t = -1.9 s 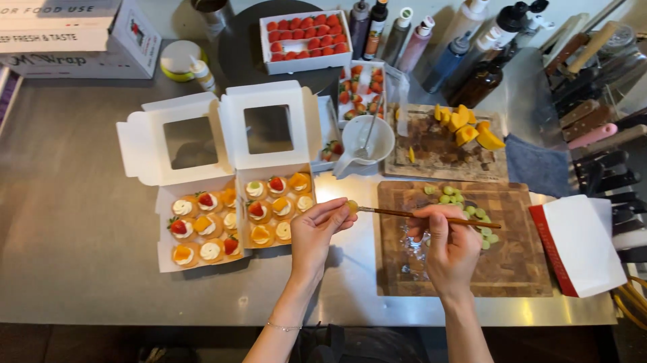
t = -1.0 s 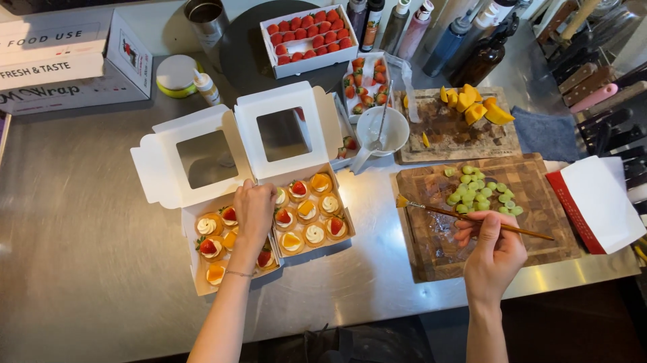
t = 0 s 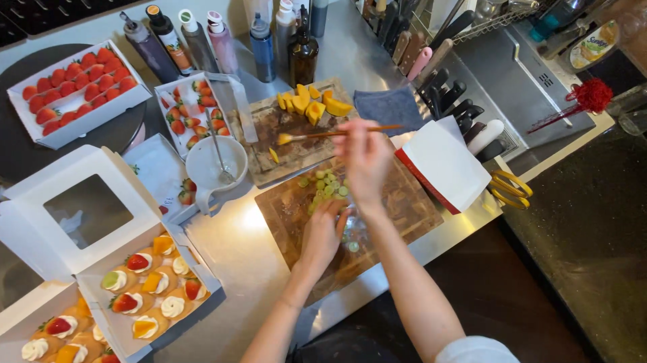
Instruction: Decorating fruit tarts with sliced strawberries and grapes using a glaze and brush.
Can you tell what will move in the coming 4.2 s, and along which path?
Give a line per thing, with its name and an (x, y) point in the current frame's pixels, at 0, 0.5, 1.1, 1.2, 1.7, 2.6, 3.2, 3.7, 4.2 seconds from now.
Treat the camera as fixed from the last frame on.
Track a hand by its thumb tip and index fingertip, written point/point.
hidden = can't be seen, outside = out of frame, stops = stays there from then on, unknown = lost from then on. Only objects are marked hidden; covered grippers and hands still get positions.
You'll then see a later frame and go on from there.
wooden-handled glaze brush: (340, 133) (457, 190) (319, 222) (294, 234) (295, 246) (464, 216) (441, 193) (325, 236) (249, 283)
green grape slice: hidden (354, 188) (241, 248) (224, 263) (170, 266) stops
green grape slice: hidden hidden hidden hidden hidden hidden (349, 189) (251, 249) (182, 296)
left hand: (349, 212)/(349, 205) (354, 193)/(351, 185) (238, 258)/(240, 241) (222, 274)/(222, 257) (175, 262)/(171, 257) (340, 201)/(332, 190) (345, 191)/(346, 183) (243, 258)/(248, 238) (183, 305)/(179, 286)
right hand: (358, 125)/(341, 132) (480, 185)/(459, 189) (324, 215)/(315, 222) (298, 225)/(293, 234) (300, 237)/(295, 242) (492, 213)/(469, 213) (467, 181)/(442, 189) (326, 229)/(317, 235) (250, 274)/(246, 282)

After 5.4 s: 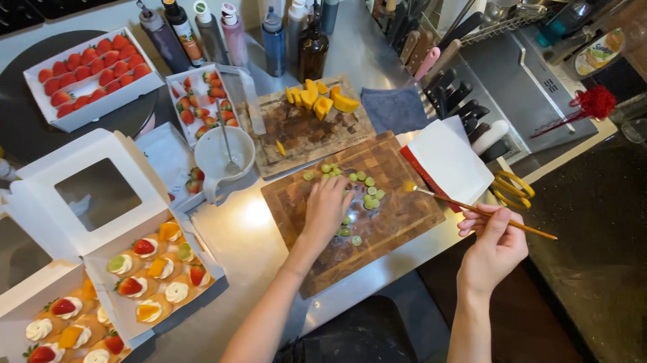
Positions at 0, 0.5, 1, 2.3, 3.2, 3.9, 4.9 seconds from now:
wooden-handled glaze brush: (479, 212) (453, 179) (339, 218) (255, 146) (482, 159) (432, 206) (468, 212)
green grape slice: hidden (347, 172) (268, 235) hidden (178, 287) stops
left hand: (350, 193)/(346, 180) (343, 175)/(343, 165) (264, 248)/(266, 230) (210, 279)/(206, 266) (359, 175)/(358, 172) (337, 222)/(334, 207) (340, 232)/(337, 225)
right hand: (505, 208)/(483, 207) (473, 173)/(453, 177) (344, 210)/(334, 218) (257, 139)/(256, 147) (512, 148)/(486, 153) (452, 199)/(435, 204) (490, 203)/(467, 207)

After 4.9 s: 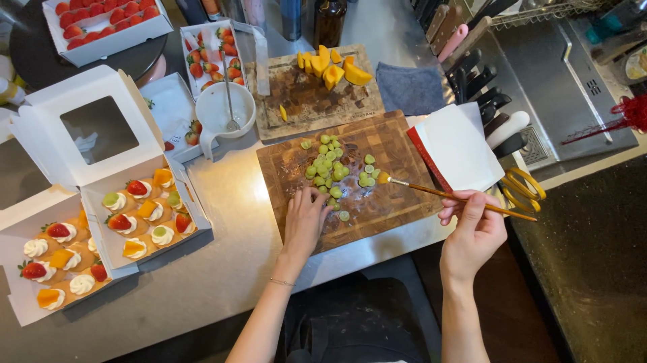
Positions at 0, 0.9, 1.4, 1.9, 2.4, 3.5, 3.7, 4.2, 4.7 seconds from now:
wooden-handled glaze brush: (457, 199) (373, 205) (244, 229) (255, 239) (278, 187) (438, 150) (431, 166) (359, 176) (228, 207)
green grape slice: hidden (302, 210) (191, 246) (151, 235) (159, 235) stops
green grape slice: hidden hidden hidden hidden hidden hidden (334, 188) (300, 189) (183, 222)
left hand: (331, 208)/(328, 200) (297, 215)/(296, 201) (196, 257)/(189, 240) (151, 240)/(149, 237) (160, 238)/(158, 236) (340, 203)/(346, 189) (337, 196)/(337, 180) (304, 200)/(291, 185) (184, 237)/(176, 220)
right hand: (482, 192)/(458, 194) (387, 193)/(369, 206) (248, 217)/(243, 232) (262, 232)/(258, 237) (280, 178)/(273, 180) (459, 138)/(439, 143) (448, 156)/(429, 160) (373, 163)/(357, 178) (229, 201)/(225, 210)

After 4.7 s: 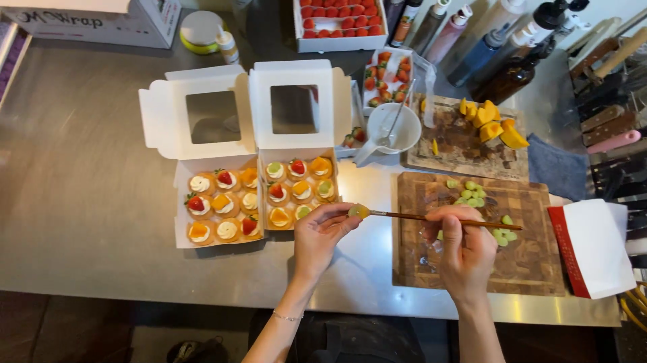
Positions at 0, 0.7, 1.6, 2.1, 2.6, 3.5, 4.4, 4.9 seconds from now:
wooden-handled glaze brush: (440, 219) (399, 230) (531, 267) outside (632, 286) (532, 251) (418, 231) (453, 200)
green grape slice: (354, 211) (191, 179) (198, 180) (198, 180) (198, 180) (198, 180) hidden hidden
green grape slice: hidden hidden hidden hidden (439, 234) (423, 226) (192, 178) (193, 178)
left hand: (358, 225)/(351, 207) (195, 177)/(190, 171) (193, 174)/(185, 164) (446, 231)/(437, 221) (444, 242)/(437, 232) (418, 231)/(421, 216) (187, 181)/(185, 178) (192, 185)/(191, 181)
right hand: (446, 215)/(432, 220) (408, 226)/(398, 228) (555, 268)/(532, 260) outside outside/(626, 278) (538, 249)/(519, 249) (432, 230)/(421, 227) (462, 195)/(448, 194)

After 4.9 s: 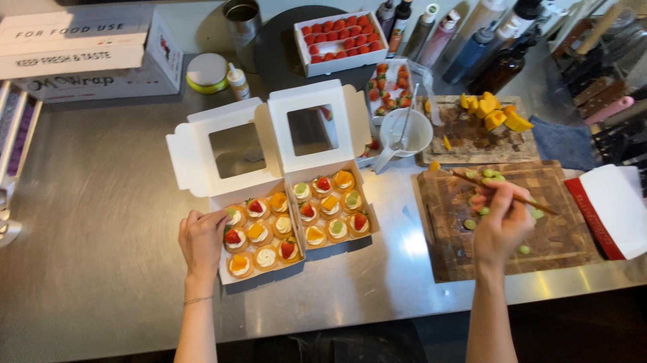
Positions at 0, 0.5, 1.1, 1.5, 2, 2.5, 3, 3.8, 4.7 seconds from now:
wooden-handled glaze brush: (495, 190) (439, 121) outside outside (563, 210) (441, 229) (450, 236) outside outside
green grape slice: hidden hidden hidden (534, 190) (446, 203) (354, 235) (281, 218) (295, 223) (295, 223)
left hand: (230, 219)/(228, 216) (365, 242)/(367, 243) (521, 202)/(514, 195) (542, 197)/(537, 183) (455, 212)/(443, 196) (355, 249)/(349, 230) (282, 218)/(278, 214) (374, 218)/(369, 193) (508, 228)/(511, 216)
right hand: (504, 183)/(487, 184) (433, 130)/(433, 132) outside outside (571, 206)/(552, 209) (447, 223)/(430, 228) (461, 234)/(446, 234) outside outside

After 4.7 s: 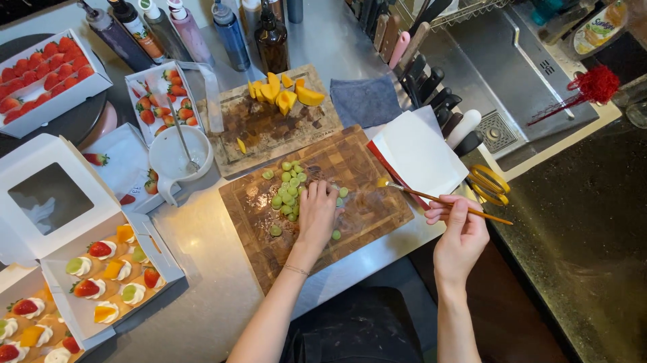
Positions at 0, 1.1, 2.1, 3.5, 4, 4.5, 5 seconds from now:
wooden-handled glaze brush: (445, 204) (192, 288) (155, 317) (435, 185) (411, 203) (288, 237) (182, 297)
green grape slice: hidden (154, 291) (64, 316) hidden hidden (61, 321) (61, 321)
green grape slice: hidden hidden hidden hidden (311, 189) (211, 244) (50, 345)
left hand: (340, 210)/(336, 198) (144, 304)/(152, 283) (64, 322)/(57, 317) (348, 206)/(343, 191) (306, 196)/(306, 180) (203, 258)/(204, 238) (48, 355)/(42, 336)
right hand: (464, 199)/(442, 198) (191, 283)/(187, 289) (152, 314)/(155, 310) (456, 180)/(437, 177) (430, 201)/(413, 199) (287, 235)/(277, 235) (179, 294)/(182, 289)

